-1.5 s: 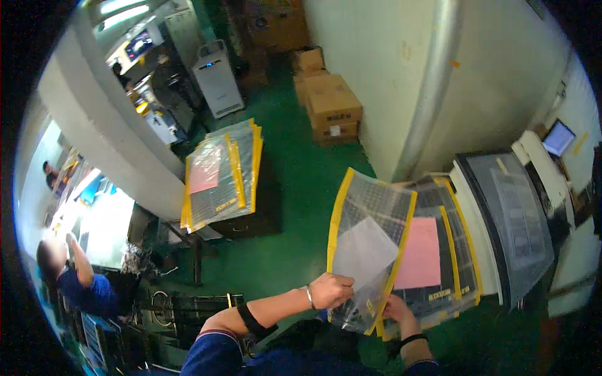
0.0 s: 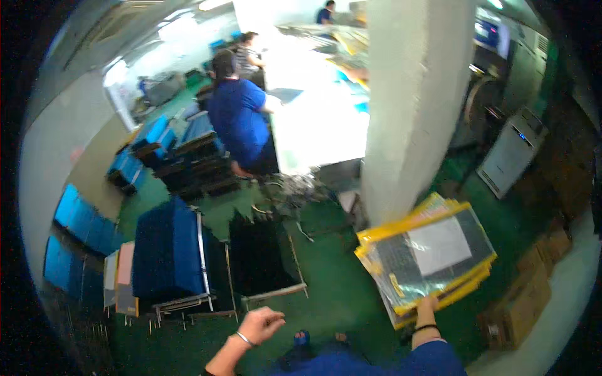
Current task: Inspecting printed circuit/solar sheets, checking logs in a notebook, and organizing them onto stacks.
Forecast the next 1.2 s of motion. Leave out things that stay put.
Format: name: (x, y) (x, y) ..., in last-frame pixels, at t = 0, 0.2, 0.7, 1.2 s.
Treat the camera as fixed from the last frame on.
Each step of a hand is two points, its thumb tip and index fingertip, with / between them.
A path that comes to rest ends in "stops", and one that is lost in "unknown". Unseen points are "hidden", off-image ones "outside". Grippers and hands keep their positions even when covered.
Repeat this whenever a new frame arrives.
yellow-edged clear film sheet with white paper: (433, 256) (414, 248) (379, 244) hidden
left hand: (275, 328)/(272, 321) (276, 340)/(274, 334) (228, 358)/(223, 350) outside
right hand: (414, 289)/(413, 288) (414, 293)/(415, 293) (353, 272)/(352, 270) (244, 315)/(244, 315)

